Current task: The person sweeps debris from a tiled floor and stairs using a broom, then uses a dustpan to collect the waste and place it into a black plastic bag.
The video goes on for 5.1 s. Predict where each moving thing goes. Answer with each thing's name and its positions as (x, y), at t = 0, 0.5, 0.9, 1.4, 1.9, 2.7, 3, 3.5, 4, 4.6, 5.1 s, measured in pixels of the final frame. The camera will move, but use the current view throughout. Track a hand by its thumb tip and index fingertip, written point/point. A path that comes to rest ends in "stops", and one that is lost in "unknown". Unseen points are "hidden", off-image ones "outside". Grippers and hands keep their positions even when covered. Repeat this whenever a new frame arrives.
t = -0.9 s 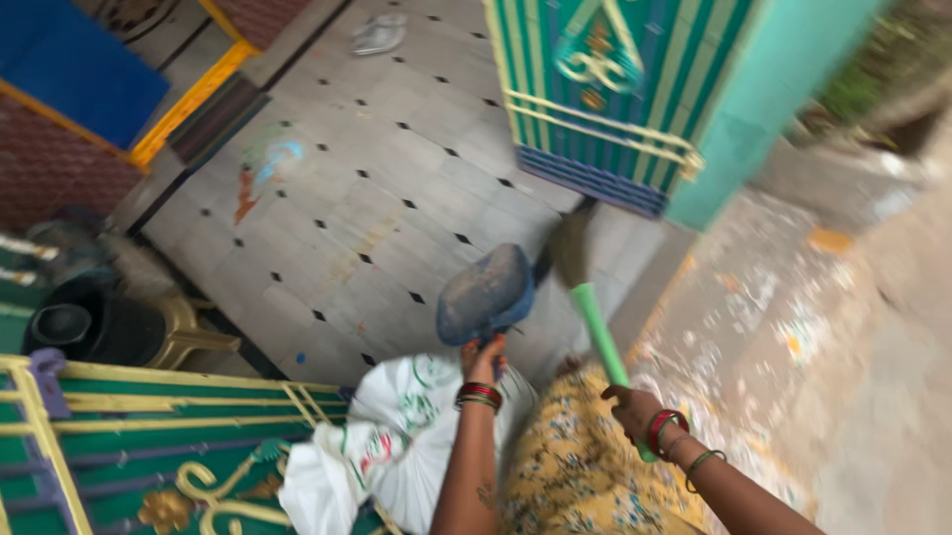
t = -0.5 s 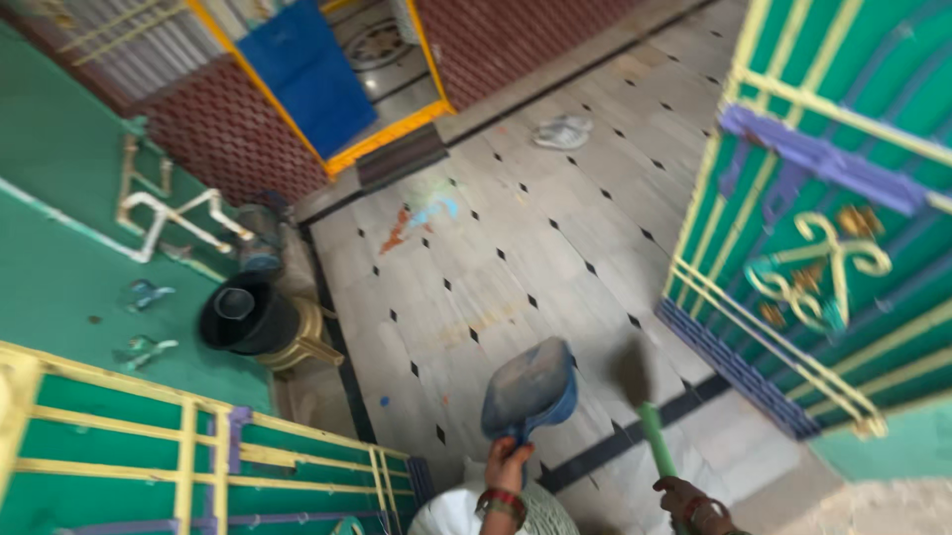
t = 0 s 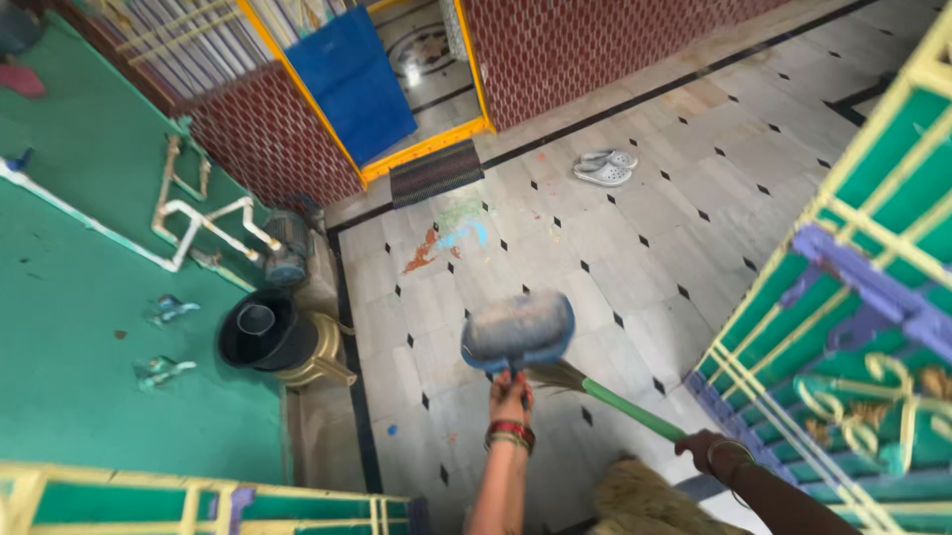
blue plastic dustpan: (518, 333) (495, 232) (462, 147) (470, 14) outside outside outside outside outside hidden hidden
grass broom with green handle: (607, 395) (603, 224) (554, 174) (534, 57) (530, 2) (519, 5) (522, 6) (583, 22) (672, 100) (753, 82) (770, 49)
left hand: (521, 377)/(512, 375) (484, 252)/(483, 251) (457, 160)/(454, 156) (472, 21)/(465, 20) outside outside outside (555, 14)/(561, 12) (605, 12)/(614, 14) (712, 15)/(727, 18) outside
right hand: (693, 468)/(670, 457) (600, 274)/(585, 273) (565, 193)/(558, 193) (554, 71)/(552, 71) (541, 13)/(541, 14) (519, 14)/(519, 16) (521, 16)/(522, 19) (557, 52)/(560, 53) (622, 102)/(627, 106) (695, 97)/(706, 99) (765, 74)/(766, 82)

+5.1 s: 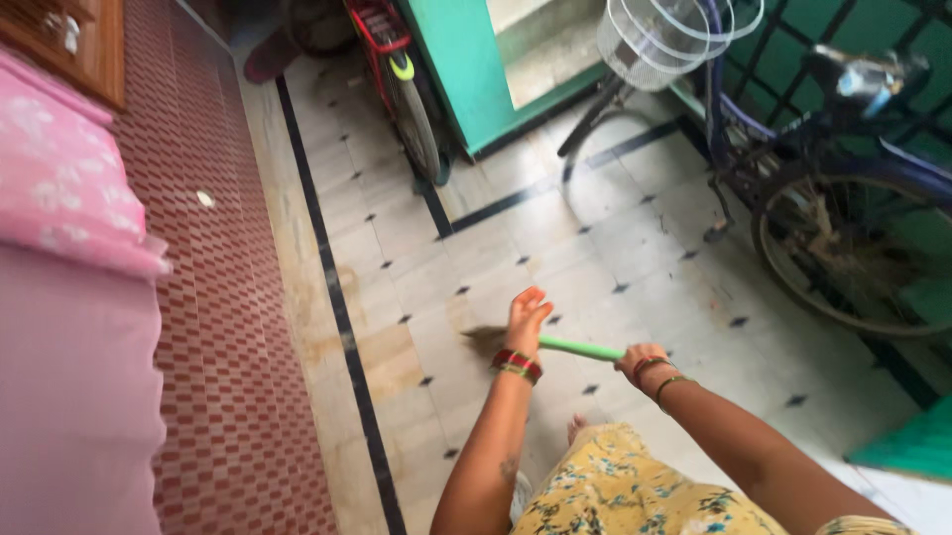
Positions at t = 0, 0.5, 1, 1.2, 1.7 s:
grass broom with green handle: (553, 343) (541, 218) (543, 98) (531, 41) (528, 24)
left hand: (548, 306)/(536, 289) (521, 219)/(516, 208) (472, 113)/(469, 106) (467, 95)/(466, 91) (452, 4)/(457, 6)
right hand: (624, 366)/(622, 362) (600, 271)/(586, 267) (544, 137)/(536, 131) (538, 119)/(533, 114) (569, 43)/(568, 44)

